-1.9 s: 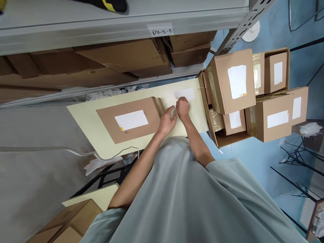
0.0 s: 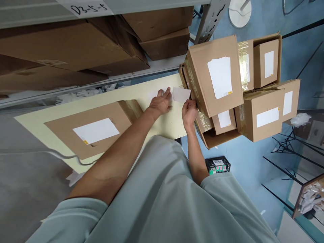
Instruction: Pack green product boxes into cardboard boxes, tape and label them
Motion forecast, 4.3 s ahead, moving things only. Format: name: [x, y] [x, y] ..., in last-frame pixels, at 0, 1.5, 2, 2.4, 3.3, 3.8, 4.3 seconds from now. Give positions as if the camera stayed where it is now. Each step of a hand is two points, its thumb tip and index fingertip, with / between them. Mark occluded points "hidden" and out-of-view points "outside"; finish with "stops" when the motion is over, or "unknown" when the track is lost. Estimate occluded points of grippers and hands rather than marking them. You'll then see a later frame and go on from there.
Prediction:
white adhesive label: [181, 95] [84, 164] [44, 180] outside outside outside outside
left hand: [171, 108]/[172, 92] [85, 186]/[103, 166] [31, 193]/[30, 178] outside outside outside outside
right hand: [187, 100]/[186, 102] [105, 165]/[119, 149] [16, 215]/[72, 182] outside/[6, 221] outside outside unknown

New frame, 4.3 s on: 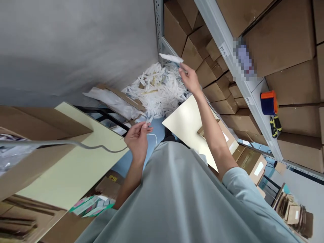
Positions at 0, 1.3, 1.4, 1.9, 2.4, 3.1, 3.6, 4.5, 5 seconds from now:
white adhesive label: [149, 124] [223, 154] [225, 154] [231, 147] [231, 144] [226, 141] [226, 141] [223, 139] [223, 139]
left hand: [147, 122]/[145, 123] [215, 148]/[211, 144] [216, 148]/[212, 145] [223, 137]/[221, 135] [223, 134]/[222, 133] [219, 132]/[218, 131] [219, 132]/[218, 131] [215, 137]/[217, 130] [217, 130]/[216, 129]
right hand: [185, 56]/[174, 71] [224, 156]/[220, 153] [226, 155]/[222, 153] [230, 146]/[226, 145] [231, 144]/[227, 145] [226, 141]/[224, 142] [226, 141]/[223, 142] [222, 140]/[221, 141] [224, 138]/[223, 140]

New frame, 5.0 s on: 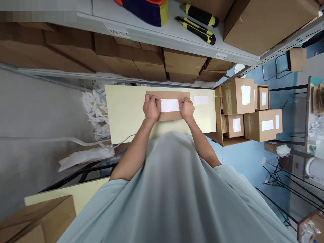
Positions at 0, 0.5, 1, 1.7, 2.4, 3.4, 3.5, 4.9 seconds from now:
sealed brown cardboard box: [168, 106] [168, 106] [168, 106] [168, 106] [168, 106] [168, 106] [168, 106] [310, 94]
white adhesive label: [170, 105] [168, 105] [168, 105] [168, 105] [168, 105] [168, 102] [168, 98] outside
left hand: [160, 101]/[159, 101] [157, 101]/[156, 95] [162, 110]/[158, 100] [169, 111]/[165, 100] [171, 114]/[169, 103] [157, 122]/[146, 113] [155, 122]/[148, 112] [292, 80]/[304, 68]
right hand: [178, 100]/[181, 102] [180, 101]/[180, 100] [174, 108]/[175, 99] [171, 111]/[173, 102] [176, 111]/[178, 102] [182, 116]/[185, 109] [184, 116]/[188, 107] [307, 120]/[315, 116]

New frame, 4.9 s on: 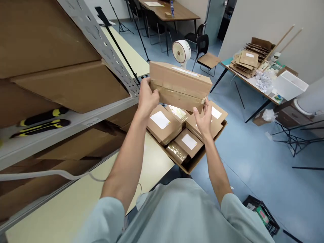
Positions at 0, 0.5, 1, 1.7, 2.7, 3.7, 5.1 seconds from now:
sealed brown cardboard box: [180, 86] [181, 100] [181, 103] stops
white adhesive label: [185, 72] [183, 93] [183, 99] stops
right hand: [193, 108]/[204, 96] [178, 121]/[183, 115] [183, 125]/[184, 121] [161, 159]/[160, 157] unknown

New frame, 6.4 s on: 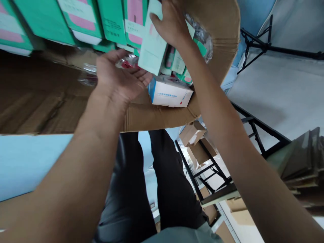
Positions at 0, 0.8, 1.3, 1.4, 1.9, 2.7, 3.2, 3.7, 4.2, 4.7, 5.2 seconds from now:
green and pink product box: [154, 39] [162, 133] [201, 213] [200, 222] outside outside outside outside outside outside outside
left hand: [127, 51]/[139, 57] outside outside outside outside outside outside outside outside outside outside
right hand: [148, 13]/[148, 13] outside/[261, 206] outside outside outside outside outside outside outside outside outside

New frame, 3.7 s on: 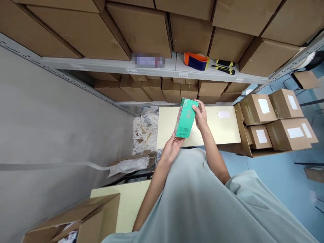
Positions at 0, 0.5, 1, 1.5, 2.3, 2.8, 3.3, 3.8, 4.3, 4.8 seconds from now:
green and pink product box: [186, 118] [192, 116] [195, 113] [190, 114] [192, 116] [186, 115] [191, 118] [189, 116] [191, 121] [187, 117]
left hand: [175, 132]/[178, 131] [193, 133]/[187, 127] [185, 126]/[184, 125] [187, 130]/[185, 127] [188, 130]/[185, 129] [190, 129]/[179, 128] [188, 131]/[185, 128] [191, 132]/[181, 125] [180, 132]/[184, 132] [186, 133]/[182, 130]
right hand: [192, 104]/[193, 101] [201, 101]/[195, 97] [202, 99]/[199, 98] [197, 100]/[192, 98] [196, 103]/[195, 102] [189, 106]/[191, 97] [194, 106]/[194, 102] [191, 106]/[193, 99] [195, 106]/[191, 103] [194, 104]/[190, 98]

